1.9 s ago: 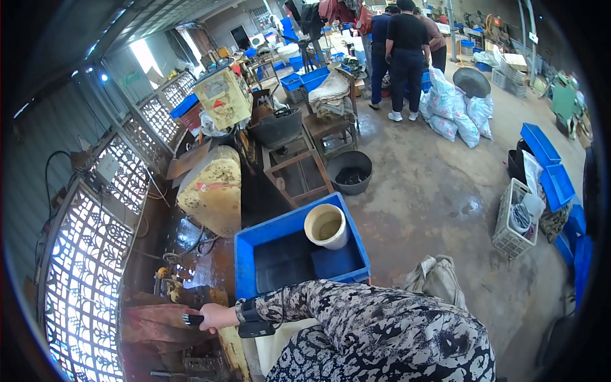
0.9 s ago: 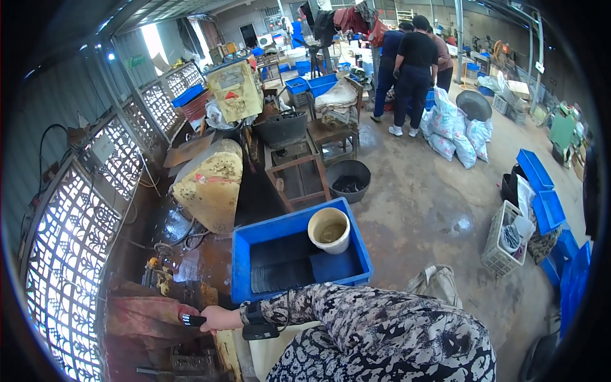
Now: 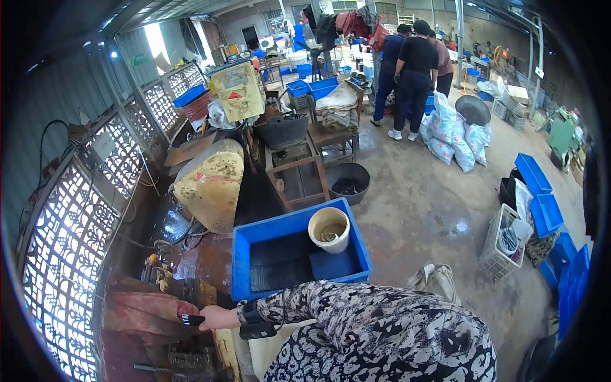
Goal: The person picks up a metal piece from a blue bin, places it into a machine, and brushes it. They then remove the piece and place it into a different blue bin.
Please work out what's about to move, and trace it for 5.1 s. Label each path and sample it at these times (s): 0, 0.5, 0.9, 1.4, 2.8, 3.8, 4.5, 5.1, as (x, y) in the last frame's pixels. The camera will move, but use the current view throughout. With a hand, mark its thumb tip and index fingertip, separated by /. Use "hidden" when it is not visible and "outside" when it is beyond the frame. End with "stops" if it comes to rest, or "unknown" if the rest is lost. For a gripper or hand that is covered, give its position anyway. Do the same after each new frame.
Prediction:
bunch of dark metal blades: (193, 320) (196, 315) (195, 321) (197, 320) (198, 324) (198, 324) (149, 340) (127, 361)
right hand: (200, 328)/(207, 328) (202, 327)/(207, 325) (202, 328)/(208, 328) (202, 329)/(207, 328) (205, 332)/(209, 329) (206, 333)/(206, 329) (158, 352)/(163, 348) (135, 364)/(134, 355)

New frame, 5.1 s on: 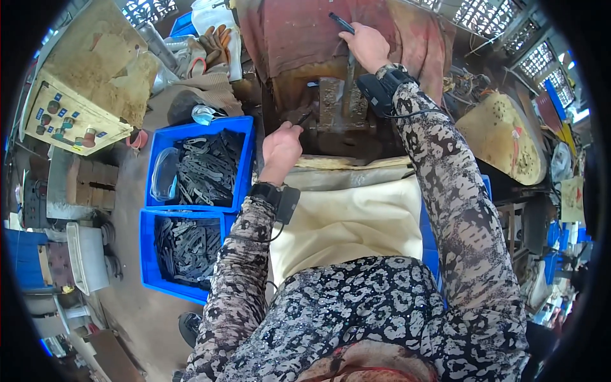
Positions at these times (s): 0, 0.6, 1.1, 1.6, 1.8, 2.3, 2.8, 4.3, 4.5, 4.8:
bunch of dark metal blades: (342, 23) (345, 19) (354, 28) (382, 179) (372, 187) (392, 145) (389, 133) (387, 169) (362, 155) (411, 149)
single dark metal blade: hidden hidden hidden hidden hidden hidden (350, 102) (341, 123) hidden hidden
hinged metal clamp with lever handle: (346, 95) (345, 97) (349, 99) (357, 141) stops
left hand: (294, 138)/(300, 132) (294, 137)/(301, 132) (296, 134)/(303, 130) (308, 120)/(310, 115) (317, 124)/(316, 124) (312, 130)/(312, 130) (336, 125)/(330, 130) (315, 124)/(329, 119) (346, 129)/(348, 132) (315, 119)/(325, 116)
right hand: (343, 34)/(353, 34) (344, 30)/(353, 29) (354, 41)/(364, 42) (369, 180)/(374, 171) (369, 191)/(374, 181) (388, 155)/(378, 154) (381, 134)/(376, 129) (380, 183)/(376, 183) (381, 172)/(380, 168) (404, 162)/(403, 163)

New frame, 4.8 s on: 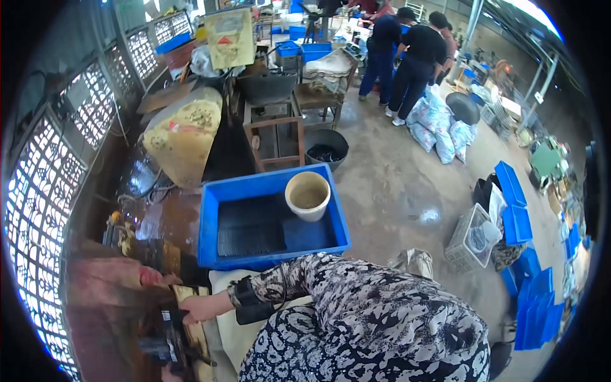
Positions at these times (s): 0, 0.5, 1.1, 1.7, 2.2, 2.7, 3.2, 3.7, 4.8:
bunch of dark metal blades: (175, 315) (168, 311) (171, 305) (175, 303) (176, 302) (175, 281) (170, 302) (174, 305) (187, 299)
hinged metal clamp with lever handle: (183, 349) (183, 349) (153, 353) (148, 351) stops
left hand: (176, 371)/(172, 362) (218, 365)/(203, 357) (118, 355)/(110, 357) (108, 352)/(102, 350) (109, 362)/(105, 359) (174, 341)/(171, 340) (165, 317)/(168, 307) (171, 309)/(172, 298) (182, 301)/(187, 293)
right hand: (187, 323)/(189, 320) (178, 320)/(182, 317) (179, 313)/(183, 311) (182, 311)/(186, 310) (183, 311)/(187, 310) (178, 290)/(183, 292) (179, 309)/(181, 309) (185, 314)/(171, 302) (206, 296)/(200, 292)

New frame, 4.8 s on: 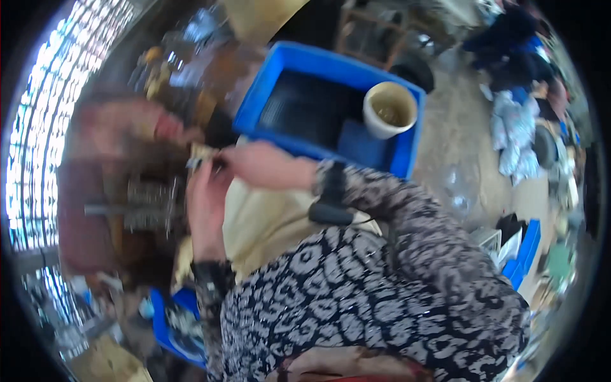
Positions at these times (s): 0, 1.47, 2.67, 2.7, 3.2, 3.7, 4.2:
bunch of dark metal blades: (210, 164) (261, 129) (380, 104) (380, 103) (353, 127) (347, 128) hidden
left hand: (202, 166)/(213, 158) (252, 157)/(257, 151) (173, 197)/(169, 191) stops
right hand: (235, 168)/(229, 160) (279, 139)/(282, 144) (385, 114)/(392, 120) (384, 114)/(390, 120) (350, 131)/(350, 135) (339, 141)/(339, 143) (343, 144)/(354, 144)

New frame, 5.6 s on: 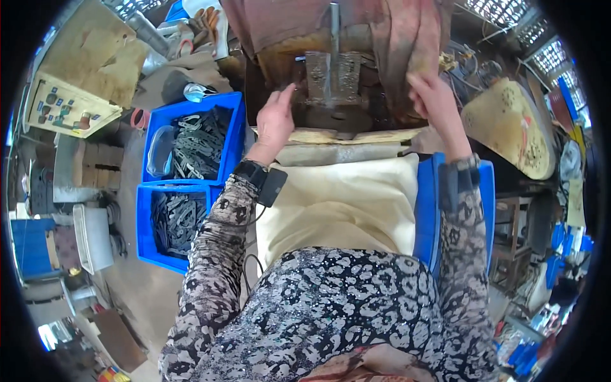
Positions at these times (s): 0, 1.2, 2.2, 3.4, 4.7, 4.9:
hinged metal clamp with lever handle: (333, 69) (333, 69) (333, 69) (333, 69) (314, 63) (326, 65)
left hand: (293, 104)/(297, 87) (250, 98)/(255, 94) (267, 108)/(270, 105) (288, 111)/(290, 113) (304, 88)/(310, 93) (307, 97)/(300, 103)
right hand: (412, 79)/(409, 85) (409, 242)/(413, 252) (457, 159)/(453, 170) (334, 85)/(329, 85) (316, 13)/(333, 6) (314, 3)/(335, 0)

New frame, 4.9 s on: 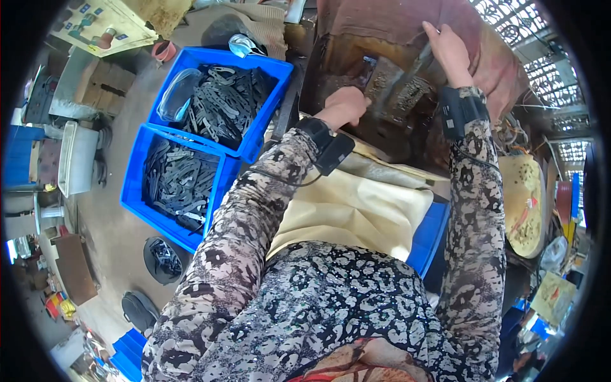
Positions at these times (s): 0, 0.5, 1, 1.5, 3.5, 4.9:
hinged metal clamp with lever handle: (403, 86) (401, 82) (392, 109) (396, 128) (388, 136) (388, 136)
left hand: (367, 104)/(356, 106) (339, 58)/(364, 76) (354, 55)/(357, 57) (379, 85)/(380, 88) (322, 97)/(319, 86) (246, 105)/(242, 101)
right hand: (426, 25)/(442, 31) (424, 23)/(437, 31) (413, 119)/(421, 124) (386, 179)/(392, 179) (415, 135)/(413, 130) (425, 134)/(428, 139)

